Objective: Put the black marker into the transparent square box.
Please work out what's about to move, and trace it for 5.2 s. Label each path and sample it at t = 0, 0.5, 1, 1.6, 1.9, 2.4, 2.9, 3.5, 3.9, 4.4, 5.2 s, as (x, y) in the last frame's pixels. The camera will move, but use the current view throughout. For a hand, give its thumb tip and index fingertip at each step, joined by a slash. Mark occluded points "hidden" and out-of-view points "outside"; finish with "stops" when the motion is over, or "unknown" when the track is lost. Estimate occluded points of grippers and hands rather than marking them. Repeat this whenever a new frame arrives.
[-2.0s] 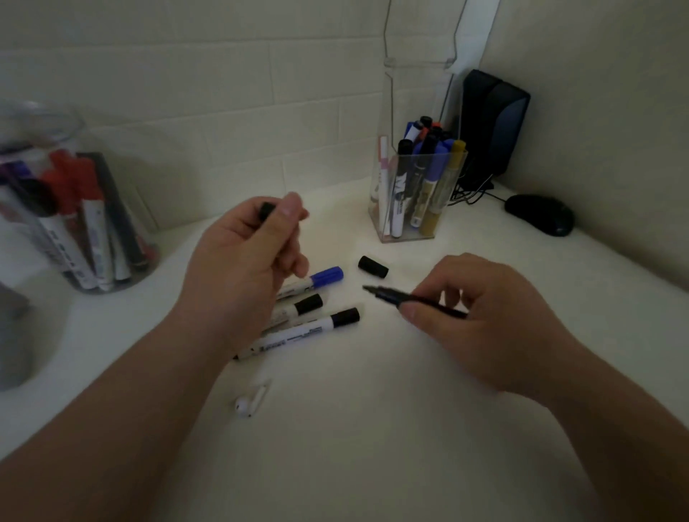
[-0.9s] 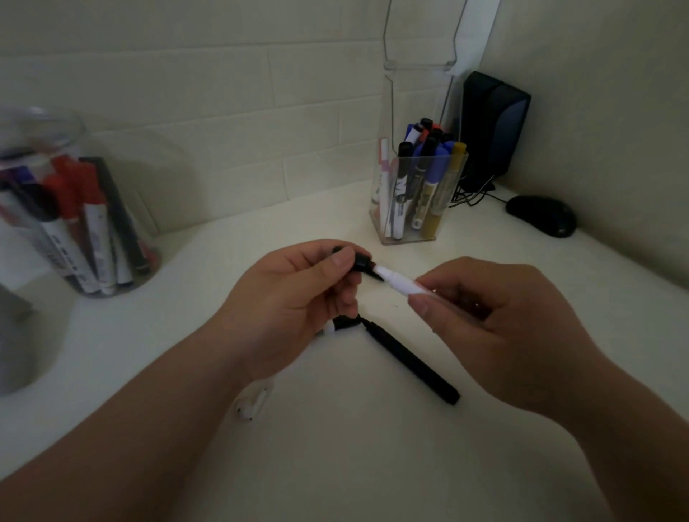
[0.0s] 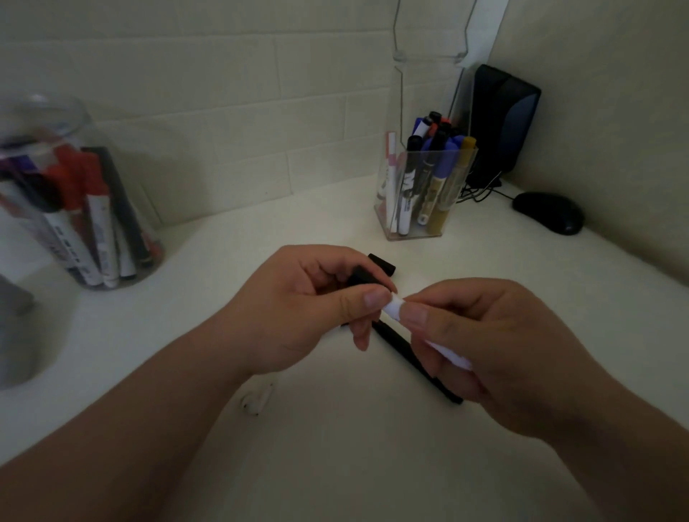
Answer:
all-black marker: (415, 358) (415, 358) (415, 358) (415, 358) (415, 358) (415, 358) (415, 358) (401, 312) (381, 274) (366, 286) (364, 295)
white marker with red end: (433, 339) (419, 334) (405, 315) (438, 48) (414, 72) hidden hidden hidden hidden hidden hidden
black marker cap: (364, 279) (382, 256) (426, 233) outside outside hidden hidden hidden hidden hidden hidden
black marker cap: (382, 264) (382, 264) (382, 264) (382, 264) (382, 264) (382, 264) (381, 258) (463, 257) (440, 255) (433, 245) (431, 266)
left hand: (378, 292)/(388, 293) (357, 238)/(378, 232) (343, 257)/(360, 270) (337, 265)/(357, 266) (334, 271)/(352, 271) (341, 269)/(359, 265) (423, 366)/(466, 315) (386, 328)/(384, 322) (365, 306)/(391, 262) (392, 271)/(398, 264) (404, 280)/(414, 258)
right hand: (405, 305)/(394, 330) (414, 306)/(389, 321) (412, 281)/(420, 209) outside (425, 0)/outside (424, 94)/(421, 122) (379, 260)/(370, 248) (464, 251)/(470, 243) (446, 252)/(443, 241) (453, 240)/(442, 229) (440, 278)/(438, 254)

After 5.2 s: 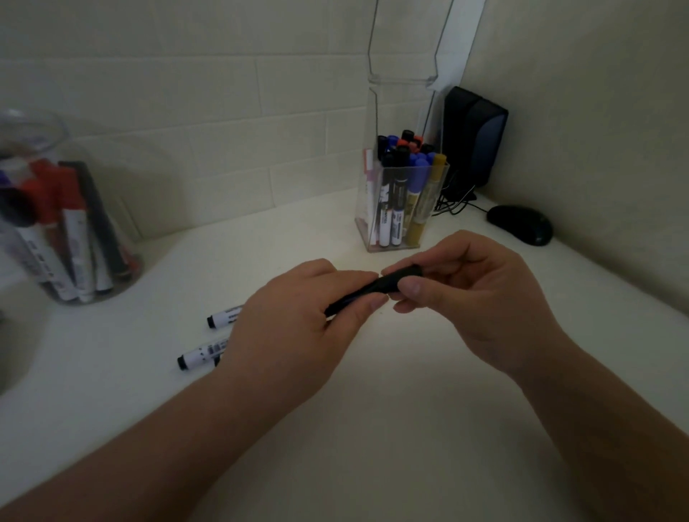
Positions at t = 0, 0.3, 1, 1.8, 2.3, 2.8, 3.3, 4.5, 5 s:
all-black marker: (339, 306) (339, 312) (339, 320) (306, 313) (304, 307) (304, 309) (254, 244) (358, 345) (362, 339)
black marker cap: (403, 277) (404, 293) (400, 304) (375, 323) (377, 324) stops
white marker with black tip: hidden hidden hidden (307, 336) (344, 328) (356, 336) (272, 300) (378, 351) (366, 325)
black marker cap: hidden hidden hidden (331, 328) (376, 317) (388, 326) (550, 220) (411, 328) (400, 327)
left hand: (377, 290)/(387, 270) (387, 310)/(377, 303) (384, 312)/(391, 303) (319, 325)/(291, 326) (361, 326)/(336, 330) (363, 342)/(297, 332) (319, 280)/(255, 289) (387, 339)/(363, 356) (374, 331)/(357, 345)
right hand: (411, 289)/(410, 266) (413, 307)/(411, 286) (399, 318)/(389, 302) (382, 332)/(397, 327) (360, 325)/(354, 327) (363, 333)/(389, 353) (527, 222)/(515, 266) (408, 339)/(391, 313) (387, 335)/(381, 341)

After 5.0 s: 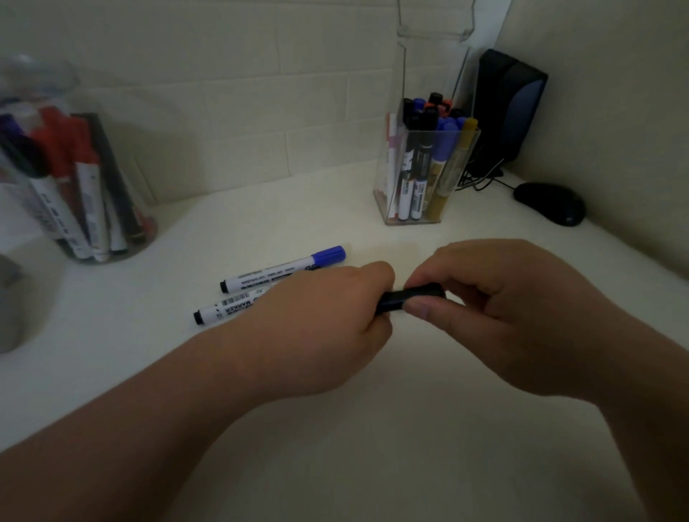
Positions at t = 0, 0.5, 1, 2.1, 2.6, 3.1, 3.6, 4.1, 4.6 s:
all-black marker: (381, 305) (345, 263) (330, 257) (351, 256) (348, 262) (346, 267) (344, 266) (346, 267) (355, 291)
black marker cap: (400, 296) (400, 296) (428, 250) (469, 238) (465, 223) (456, 228) (455, 232) (462, 226) (440, 278)
white marker with black tip: (385, 287) (373, 257) (377, 254) (357, 306) (365, 300) (397, 271) (394, 264) (396, 264) (376, 244)
black marker cap: (423, 293) (377, 230) (354, 218) (364, 217) (362, 218) (363, 227) (361, 219) (363, 220) (398, 286)
left hand: (392, 300)/(374, 313) (380, 253)/(362, 251) (386, 255)/(379, 261) (395, 263)/(398, 272) (404, 261)/(405, 263) (406, 276)/(406, 276) (401, 267)/(403, 273) (405, 266)/(409, 267) (414, 299)/(395, 309)
right hand: (408, 301)/(400, 309) (482, 196)/(475, 234) (429, 254)/(421, 262) (469, 224)/(449, 218) (477, 214)/(476, 205) (470, 218)/(490, 211) (474, 245)/(449, 214) (481, 230)/(462, 205) (444, 293)/(435, 275)

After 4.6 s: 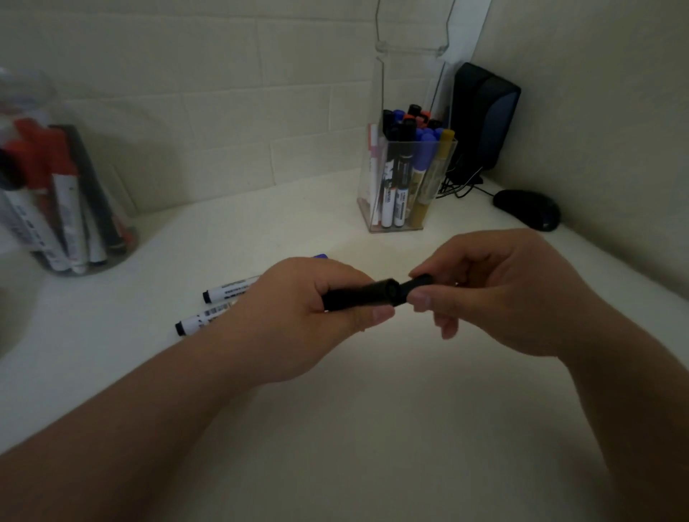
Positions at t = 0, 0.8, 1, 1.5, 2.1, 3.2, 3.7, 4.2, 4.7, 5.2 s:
all-black marker: (336, 299) (284, 240) (234, 220) (238, 247) (282, 266) (323, 284) (339, 293) (323, 271) (297, 246) (286, 267)
black marker cap: (417, 285) (438, 234) (409, 286) (332, 294) (357, 297) (429, 302) (412, 329) (459, 267) (415, 269) (394, 292)
white marker with black tip: (355, 252) (331, 226) (262, 220) (243, 261) (291, 280) (345, 294) (349, 308) (338, 278) (312, 237) (295, 264)
black marker cap: (378, 293) (312, 208) (261, 188) (262, 234) (316, 248) (354, 267) (372, 281) (345, 243) (298, 198) (266, 201)
white whiteboard marker with black tip: (208, 316) (208, 316) (208, 316) (208, 316) (287, 298) (352, 304) (369, 314) (345, 290) (394, 255) (376, 275)
black marker cap: hidden (296, 285) (296, 285) (296, 285) (352, 276) (405, 271) (377, 301) (365, 252) (316, 200) (294, 235)
left hand: (392, 305)/(376, 316) (328, 226)/(315, 250) (280, 222)/(259, 239) (269, 291)/(228, 278) (326, 295)/(284, 294) (380, 329)/(314, 314) (394, 333)/(361, 324) (381, 287)/(359, 302) (350, 217)/(354, 237) (318, 213)/(295, 278)
right hand: (421, 299)/(413, 281) (452, 228)/(434, 233) (412, 286)/(402, 277) (310, 296)/(288, 277) (341, 274)/(342, 293) (413, 279)/(390, 271) (378, 288)/(354, 292) (433, 231)/(443, 216) (407, 230)/(390, 232) (385, 259)/(371, 253)

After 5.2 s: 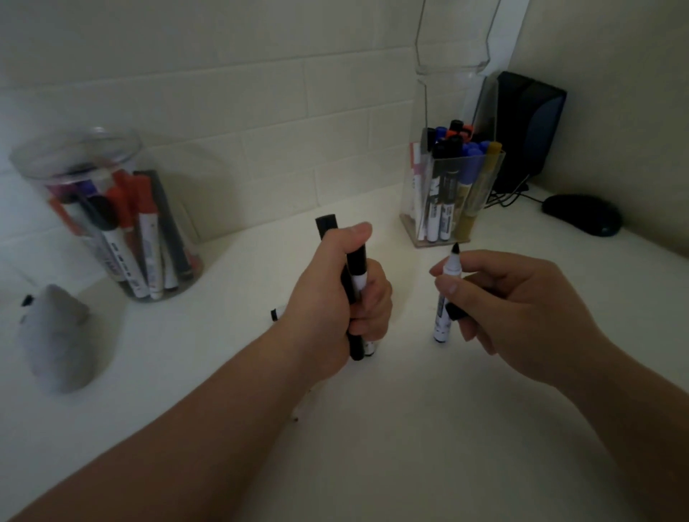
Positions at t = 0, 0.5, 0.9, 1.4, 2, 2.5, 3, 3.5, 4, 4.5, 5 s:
all-black marker: (348, 288) (356, 293) (357, 314) (327, 426) (346, 389) (346, 389) (378, 356) (402, 305) (397, 311) stops
black marker cap: (458, 310) (468, 309) (475, 322) (497, 341) (530, 342) (518, 353) (558, 304) (554, 244) (530, 287) (530, 274) (530, 288)
white marker with black tip: (361, 286) (370, 287) (379, 291) (385, 303) (392, 316) stops
black marker cap: (327, 227) (338, 227) (370, 244) (420, 287) (392, 268) (369, 298) (416, 270) stops
white whiteboard marker with black tip: (447, 296) (447, 296) (435, 336) (451, 361) (476, 375) (489, 385) (485, 377) stops
black marker cap: (356, 258) (368, 246) (395, 246) (431, 293) (434, 299) stops
left hand: (378, 236)/(357, 299) (366, 217)/(392, 279) (386, 252)/(407, 260) (422, 292)/(403, 307) (399, 269)/(375, 298) (359, 298)/(351, 292) (393, 345)/(362, 351) (438, 298)/(457, 270) (449, 296)/(455, 281) (443, 295)/(450, 282) (449, 298)/(458, 281)
right hand: (447, 277)/(430, 272) (446, 279)/(430, 272) (426, 291)/(423, 312) (433, 317)/(461, 341) (458, 322)/(476, 327) (461, 333)/(482, 335) (492, 274)/(528, 290) (509, 243)/(506, 237) (486, 307)/(478, 282) (483, 286)/(479, 261) (473, 300)/(476, 274)

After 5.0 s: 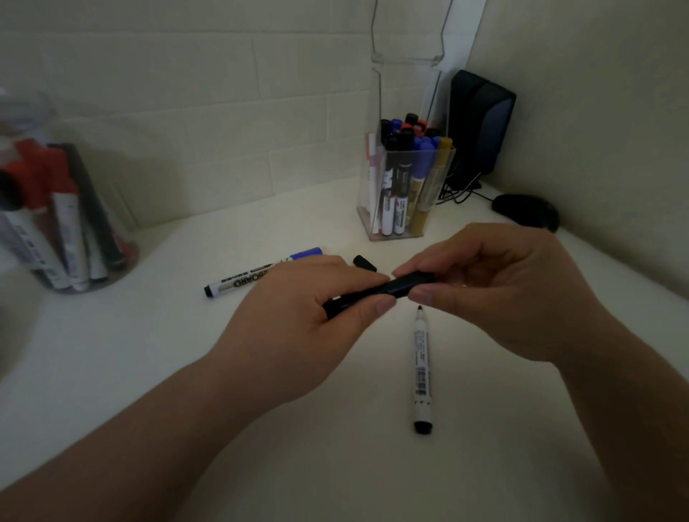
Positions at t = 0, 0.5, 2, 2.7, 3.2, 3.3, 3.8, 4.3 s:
all-black marker: (338, 305) (333, 295) (331, 284) (347, 300) (287, 253) (282, 252) (297, 260) (315, 271)
black marker cap: (415, 282) (396, 281) (524, 250) (465, 282) (409, 323) (408, 346) (408, 346) hidden
black marker cap: (364, 264) (364, 264) (364, 264) (364, 264) (364, 264) (364, 264) (380, 300) (401, 348)
white whiteboard marker with black tip: (422, 369) (422, 369) (399, 298) (397, 305) (320, 264) (318, 261) (333, 248) (360, 257)
left hand: (389, 292)/(401, 274) (381, 290)/(388, 278) (381, 314)/(337, 315) (408, 313)/(428, 288) (337, 233)/(340, 227) (330, 232)/(334, 236) (336, 242)/(344, 250) (360, 258)/(368, 254)
right hand: (413, 294)/(415, 268) (402, 275)/(403, 275) (462, 257)/(448, 253) (449, 277)/(433, 280) (401, 325)/(412, 309) (395, 271)/(410, 269) (363, 253)/(373, 260) (405, 358)/(404, 360)

